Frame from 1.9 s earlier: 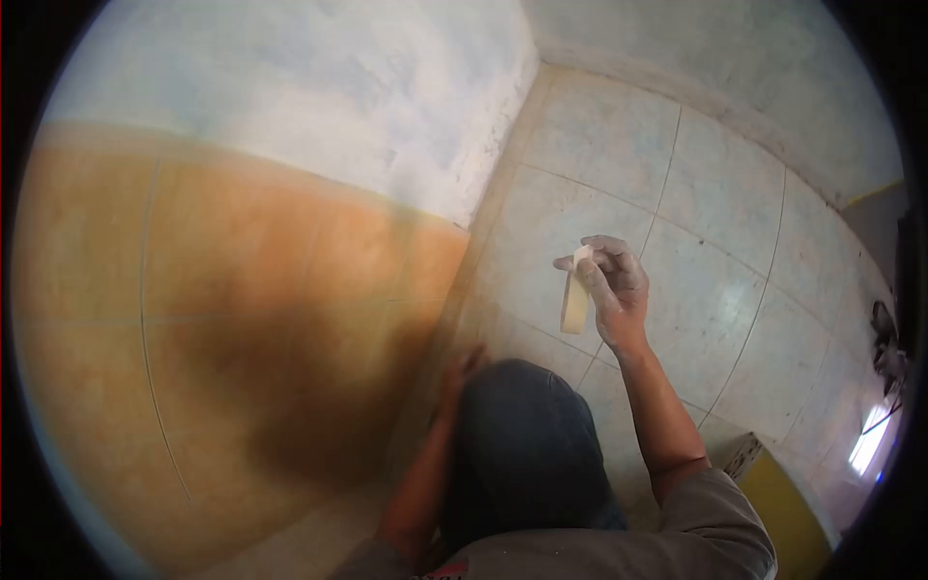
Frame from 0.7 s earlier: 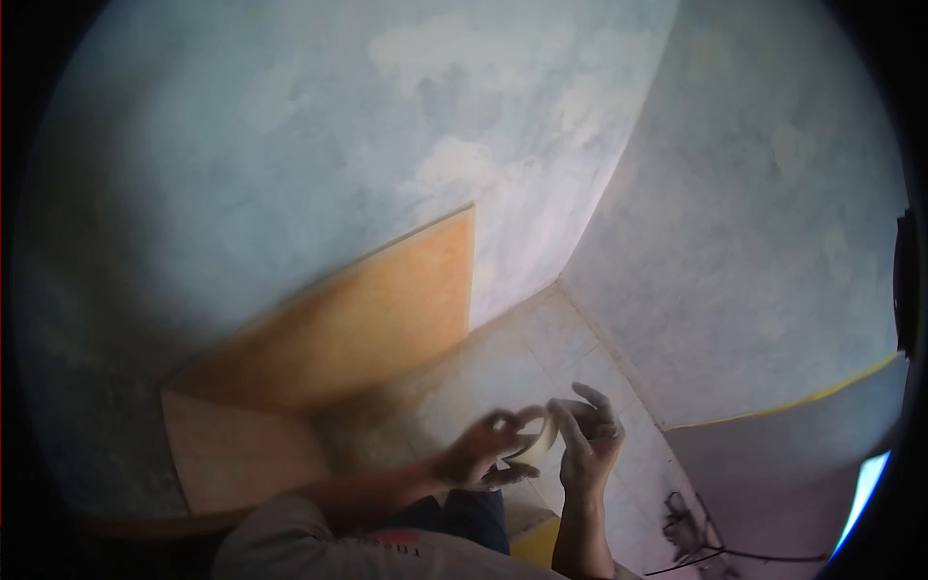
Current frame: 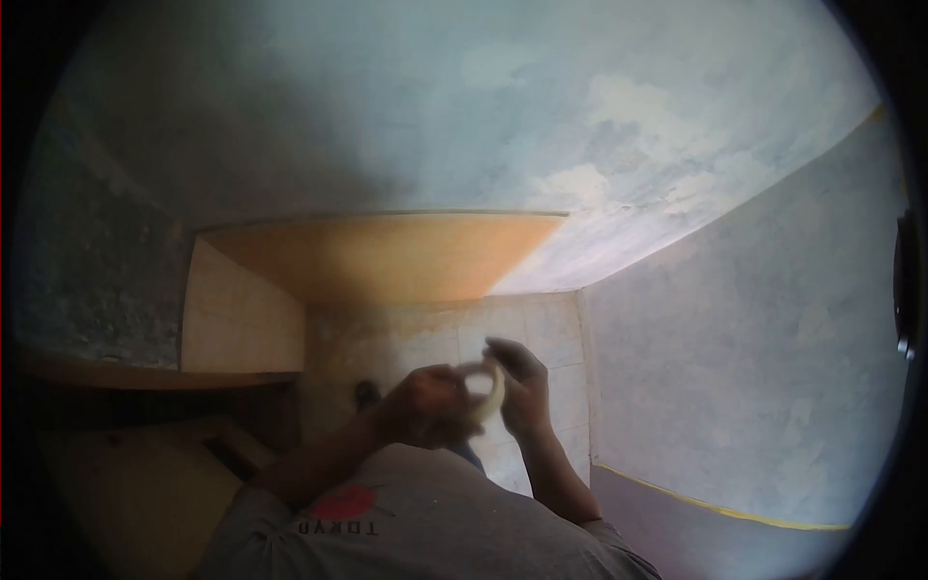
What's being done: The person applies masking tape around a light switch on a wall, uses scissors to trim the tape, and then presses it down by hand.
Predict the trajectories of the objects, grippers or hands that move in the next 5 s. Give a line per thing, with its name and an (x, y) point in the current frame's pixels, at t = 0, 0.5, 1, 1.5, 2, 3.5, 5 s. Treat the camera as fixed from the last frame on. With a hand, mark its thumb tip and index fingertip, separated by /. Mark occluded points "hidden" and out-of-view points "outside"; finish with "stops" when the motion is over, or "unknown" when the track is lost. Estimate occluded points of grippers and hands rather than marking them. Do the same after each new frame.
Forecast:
roll of masking tape: (481, 389) (304, 321) (339, 351) (371, 368) (366, 368) (212, 461) (284, 497)
left hand: (475, 430)/(477, 397) (311, 346)/(305, 308) (344, 361)/(336, 336) (383, 374)/(365, 357) (381, 373)/(360, 355) (221, 461)/(212, 457) (290, 487)/(274, 488)
right hand: (490, 355)/(492, 336) (552, 258)/(557, 253) (568, 216)/(563, 222) (566, 215)/(559, 219) (544, 233)/(537, 238) (191, 350)/(176, 341) (182, 301)/(186, 269)

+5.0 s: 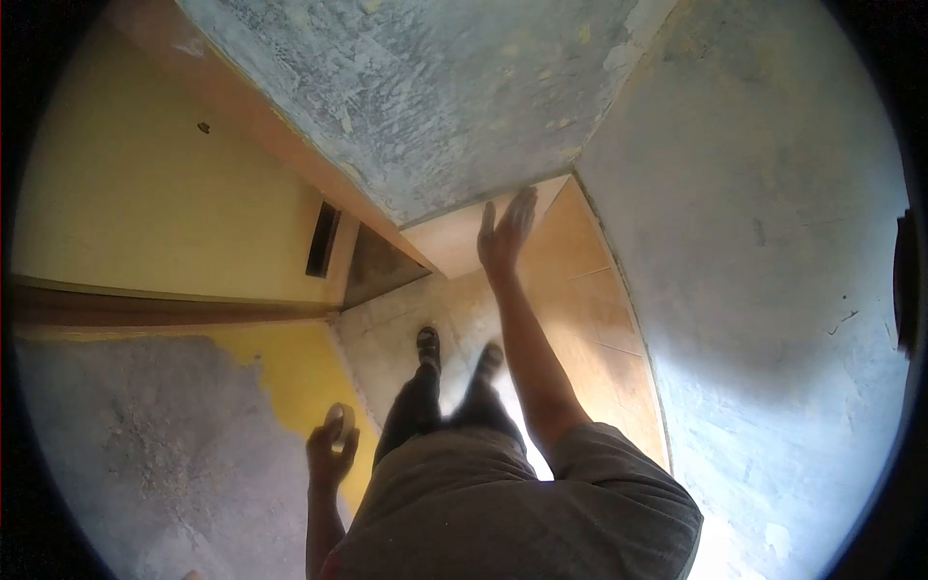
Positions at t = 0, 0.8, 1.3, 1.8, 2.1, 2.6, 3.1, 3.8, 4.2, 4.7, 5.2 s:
roll of masking tape: (339, 428) (324, 440) (324, 397) (325, 348) (354, 342) (368, 377) (398, 421) (417, 437) (425, 403) (407, 399) (338, 477)
left hand: (354, 430)/(340, 411) (334, 438)/(321, 420) (338, 400)/(333, 383) (337, 357)/(338, 338) (359, 353)/(359, 342) (376, 382)/(372, 378) (407, 427)/(405, 421) (427, 442)/(425, 433) (433, 411)/(425, 403) (417, 409)/(410, 398) (350, 474)/(344, 466)
right hand: (487, 199)/(526, 183) (480, 213)/(522, 189) (538, 197)/(573, 178) (587, 283)/(626, 265) (623, 369)/(659, 360) (655, 496)/(677, 490) (623, 546)/(641, 540) (651, 515)/(672, 506) outside (661, 532)/(678, 534) (593, 549)/(607, 545)

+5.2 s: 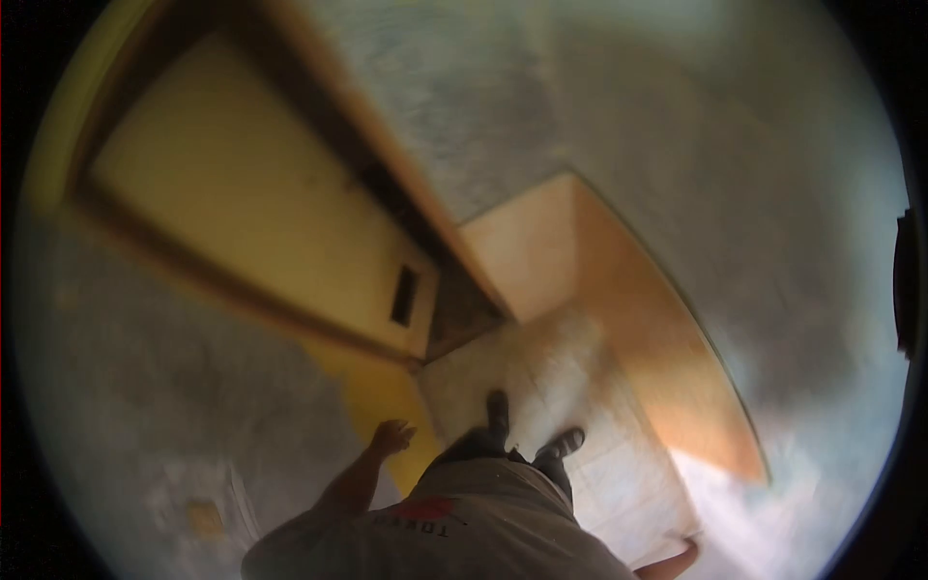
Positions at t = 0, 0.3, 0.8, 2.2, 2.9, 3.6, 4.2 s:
roll of masking tape: (402, 432) (397, 435) (337, 426) (296, 562) (275, 550) (564, 570) (527, 536)
left hand: (413, 428)/(410, 423) (405, 431)/(400, 415) (346, 437)/(338, 420) (291, 557)/(278, 549) (263, 544)/(269, 541) (552, 575)/(556, 577) (524, 541)/(527, 537)
right hand: (683, 524)/(700, 522) (540, 417)/(552, 396) (334, 421)/(335, 417) (245, 554)/(240, 556) (215, 529)/(202, 529) (245, 450)/(247, 450) (264, 496)/(266, 496)

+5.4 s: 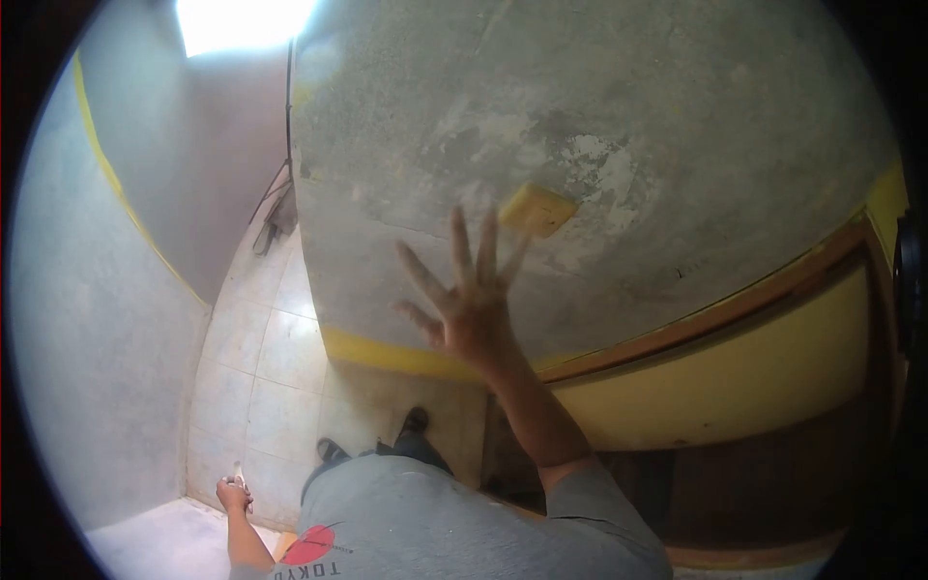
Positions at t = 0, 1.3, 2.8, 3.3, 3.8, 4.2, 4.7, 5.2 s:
roll of masking tape: (241, 486) (367, 377) (519, 214) (517, 168) (495, 180) (501, 190) (494, 152) (485, 162)
left hand: (238, 471)/(237, 475) (372, 362)/(375, 367) (532, 206)/(532, 199) (532, 221)/(541, 190) (513, 270)/(526, 221) (519, 229)/(525, 199) (510, 185)/(525, 167) (486, 179)/(522, 164)
right hand: (410, 282)/(431, 233) (449, 332)/(456, 282) (577, 233)/(577, 232) (564, 229)/(572, 207) (536, 239)/(532, 221) (577, 215)/(577, 220) (570, 200)/(571, 212) (566, 196)/(569, 210)

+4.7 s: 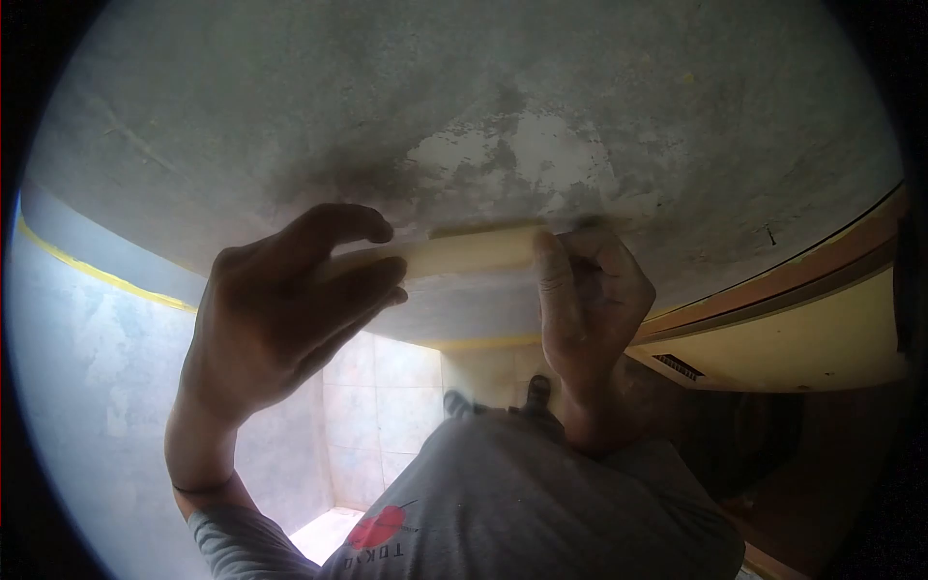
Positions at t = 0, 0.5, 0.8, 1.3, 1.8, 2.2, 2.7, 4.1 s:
roll of masking tape: (341, 275) (353, 277) (356, 275) (360, 269) (363, 265) (361, 269) (359, 271) (386, 263)
left hand: (399, 298)/(406, 264) (378, 287)/(412, 245) (374, 281)/(409, 241) (378, 278)/(414, 237) (378, 281)/(413, 236) (372, 284)/(407, 238) (373, 282)/(402, 236) (368, 286)/(413, 234)
right hand: (543, 240)/(548, 263) (533, 236)/(543, 262) (536, 234)/(547, 263) (538, 230)/(541, 256) (537, 230)/(543, 257) (536, 229)/(538, 259) stops

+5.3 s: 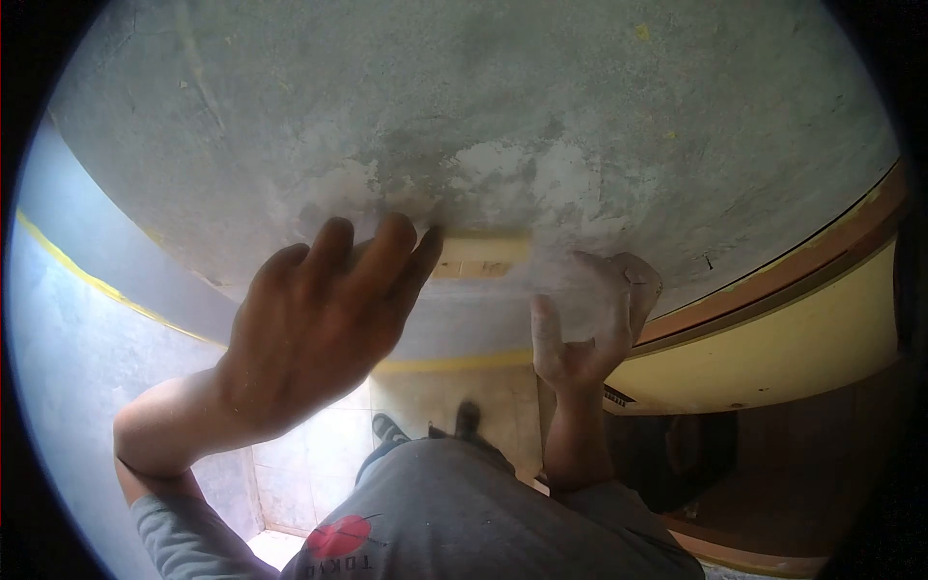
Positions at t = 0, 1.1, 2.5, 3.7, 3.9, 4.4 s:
roll of masking tape: hidden (379, 298) (398, 315) (414, 319) (426, 329) (421, 320)
left hand: (372, 277)/(418, 232) (374, 293)/(383, 266) (374, 318)/(405, 258) (399, 321)/(398, 289) (409, 322)/(407, 289) (407, 323)/(405, 280)
right hand: (525, 290)/(572, 248) (451, 296)/(443, 239) (451, 308)/(433, 244) (442, 316)/(434, 245) (451, 312)/(435, 249) (465, 295)/(435, 246)

